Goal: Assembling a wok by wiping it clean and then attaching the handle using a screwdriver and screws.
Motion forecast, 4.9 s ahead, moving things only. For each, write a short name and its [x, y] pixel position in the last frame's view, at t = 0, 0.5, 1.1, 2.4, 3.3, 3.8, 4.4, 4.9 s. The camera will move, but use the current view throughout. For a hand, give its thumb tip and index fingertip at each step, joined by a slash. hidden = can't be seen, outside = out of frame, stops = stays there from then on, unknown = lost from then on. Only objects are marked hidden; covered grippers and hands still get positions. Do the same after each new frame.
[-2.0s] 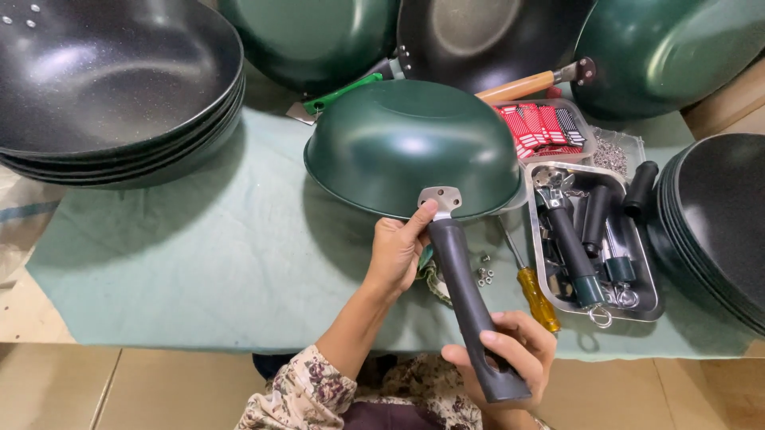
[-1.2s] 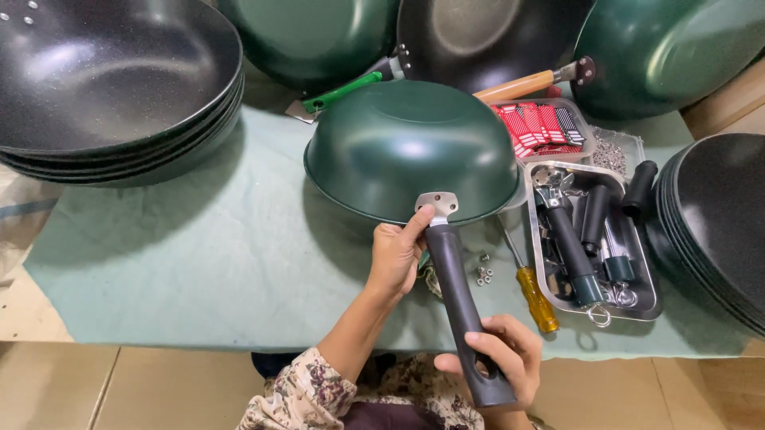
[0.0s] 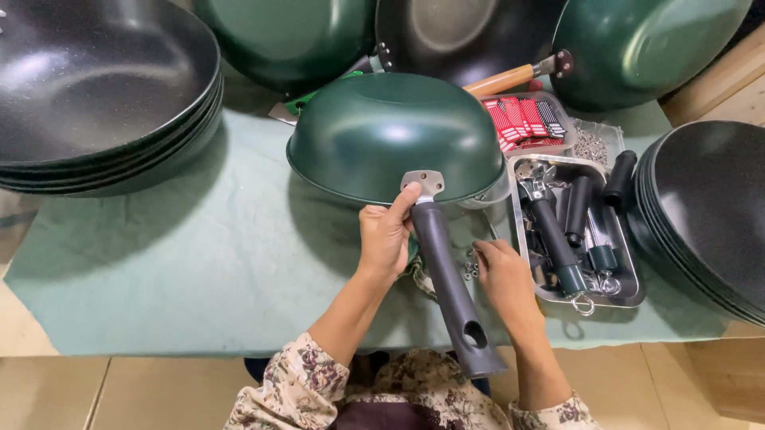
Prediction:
small green wok: [396, 139] [393, 141] [393, 141] [393, 144] [394, 144] [391, 145] [394, 145] [396, 157]
black wok handle with metal bracket: [449, 281] [453, 275] [454, 266] [436, 282] [436, 280] [434, 278] [433, 277] [430, 293]
left hand: [416, 196]/[415, 197] [416, 195]/[417, 198] [416, 189]/[418, 196] [411, 198]/[409, 205] [412, 201]/[412, 201] [410, 202]/[409, 200] [412, 203]/[411, 202] [412, 217]/[409, 210]
right hand: [478, 253]/[475, 248] [470, 251]/[467, 248] [435, 206]/[434, 188] [509, 275]/[507, 249] [425, 203]/[424, 172] [428, 205]/[426, 176] [435, 230]/[427, 183] [458, 227]/[452, 207]

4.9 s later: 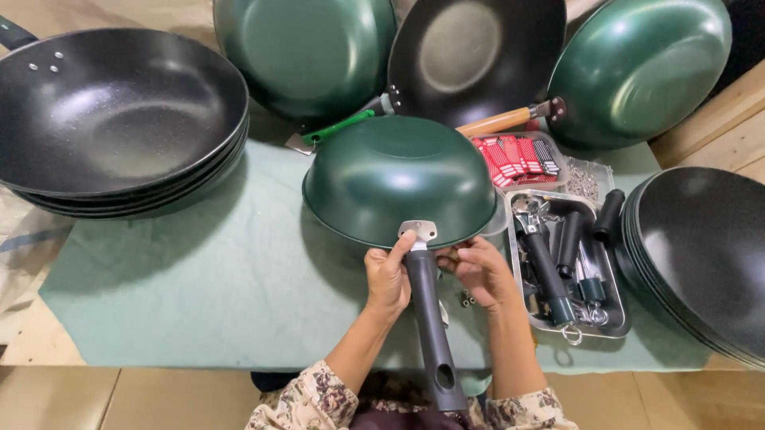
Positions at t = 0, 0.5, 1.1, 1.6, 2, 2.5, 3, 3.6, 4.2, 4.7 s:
black wok handle with metal bracket: [429, 320] [435, 326] [439, 327] [443, 327] [442, 327] [441, 331] [439, 330] stops
small metal nut: hidden hidden [470, 250] hidden hidden hidden [428, 242] [430, 244] hidden hidden
right hand: [459, 254]/[454, 234] [480, 301]/[473, 292] [472, 257]/[469, 248] [419, 232]/[420, 227] [418, 234]/[418, 230] [421, 235]/[416, 229] [455, 226]/[436, 236] [462, 227]/[434, 238] [418, 229]/[421, 234] [419, 230]/[423, 235]

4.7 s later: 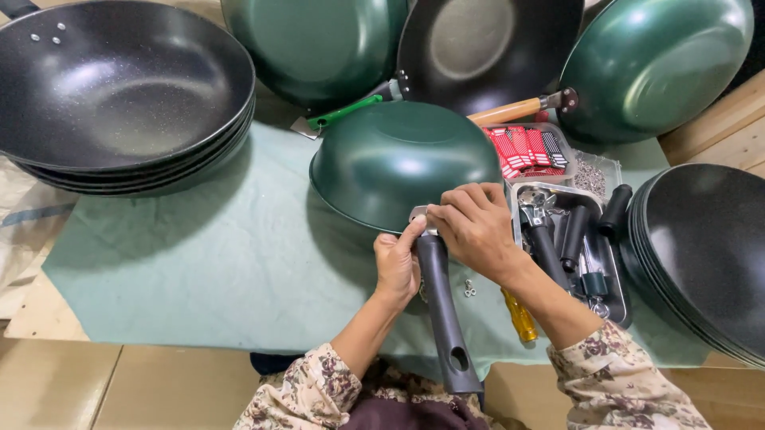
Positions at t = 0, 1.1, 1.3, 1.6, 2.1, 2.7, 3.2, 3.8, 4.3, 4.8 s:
black wok handle with metal bracket: [442, 305] [438, 305] [440, 303] [434, 304] [405, 309] [399, 309] [402, 309] [405, 310] [415, 309] [400, 307]
left hand: [421, 226]/[418, 223] [425, 227]/[421, 217] [422, 225]/[418, 217] [422, 223]/[419, 215] [395, 230]/[392, 221] [394, 226]/[389, 215] [395, 225]/[391, 214] [395, 226]/[391, 216] [400, 232]/[399, 224] [393, 230]/[390, 220]
right hand: [431, 207]/[434, 213] [476, 277]/[477, 272] [473, 259]/[473, 248] [446, 232]/[451, 224] [422, 224]/[435, 203] [418, 219]/[431, 194] [420, 225]/[429, 202] [426, 233]/[437, 208] [448, 247]/[450, 221] [480, 292]/[481, 285]

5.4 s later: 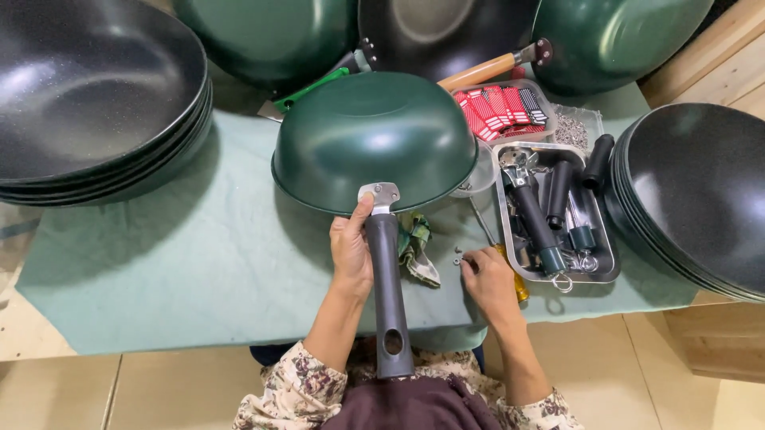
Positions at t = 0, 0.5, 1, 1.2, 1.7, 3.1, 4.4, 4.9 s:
small metal nut: hidden [413, 210] [391, 201] [389, 202] [389, 200] hidden [387, 203] [386, 205]
right hand: [463, 262]/[466, 257] [418, 210]/[417, 203] [396, 198]/[397, 196] [393, 198]/[396, 195] [393, 196]/[391, 191] [391, 197]/[385, 192] [394, 196]/[388, 193] [387, 198]/[391, 193]

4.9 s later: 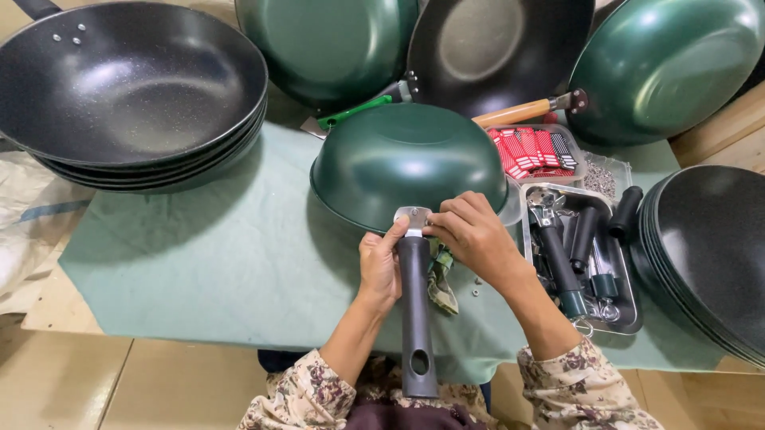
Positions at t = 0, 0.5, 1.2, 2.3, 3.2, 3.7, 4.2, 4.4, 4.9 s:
black wok handle with metal bracket: [415, 306] [414, 305] [412, 304] [420, 306] [421, 309] [422, 309] [432, 310] [425, 308] [421, 307]
small metal screw: [477, 281] [477, 281] [477, 281] [477, 281] [477, 281] [464, 261] [453, 243] hidden hidden
right hand: [426, 221]/[431, 217] [431, 225]/[435, 220] [479, 227]/[436, 224] [439, 221]/[440, 221] [485, 238]/[485, 234] [481, 284]/[477, 277] [455, 240]/[459, 241] [434, 224]/[436, 221] [428, 223]/[424, 217]

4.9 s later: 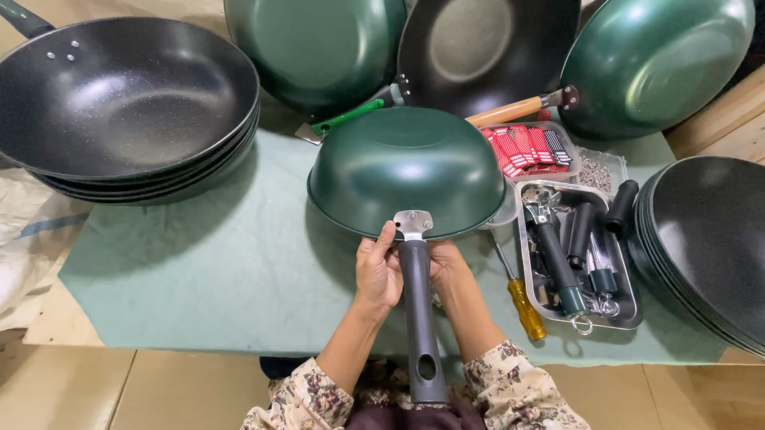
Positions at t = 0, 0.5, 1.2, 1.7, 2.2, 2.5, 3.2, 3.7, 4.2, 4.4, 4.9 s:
small metal nut: hidden hidden hidden hidden [475, 253] [461, 249] [425, 240] [396, 232] [395, 231] [400, 232] [394, 235]
left hand: [391, 227]/[393, 218] [394, 229]/[395, 221] [389, 227]/[388, 236] [391, 227]/[390, 230] [382, 231]/[383, 238] [381, 233]/[382, 234] [384, 233]/[381, 247] [384, 234]/[383, 243] [383, 233]/[383, 238] [385, 235]/[385, 242] [382, 234]/[380, 244]
right hand: [424, 226]/[420, 221] [432, 231]/[424, 228] [440, 233]/[431, 234] [475, 294]/[475, 285] [473, 256]/[471, 246] [402, 227]/[401, 226] [386, 231]/[410, 227] [417, 215]/[406, 224] [404, 226]/[399, 225] [417, 220]/[412, 234] [392, 236]/[403, 223]

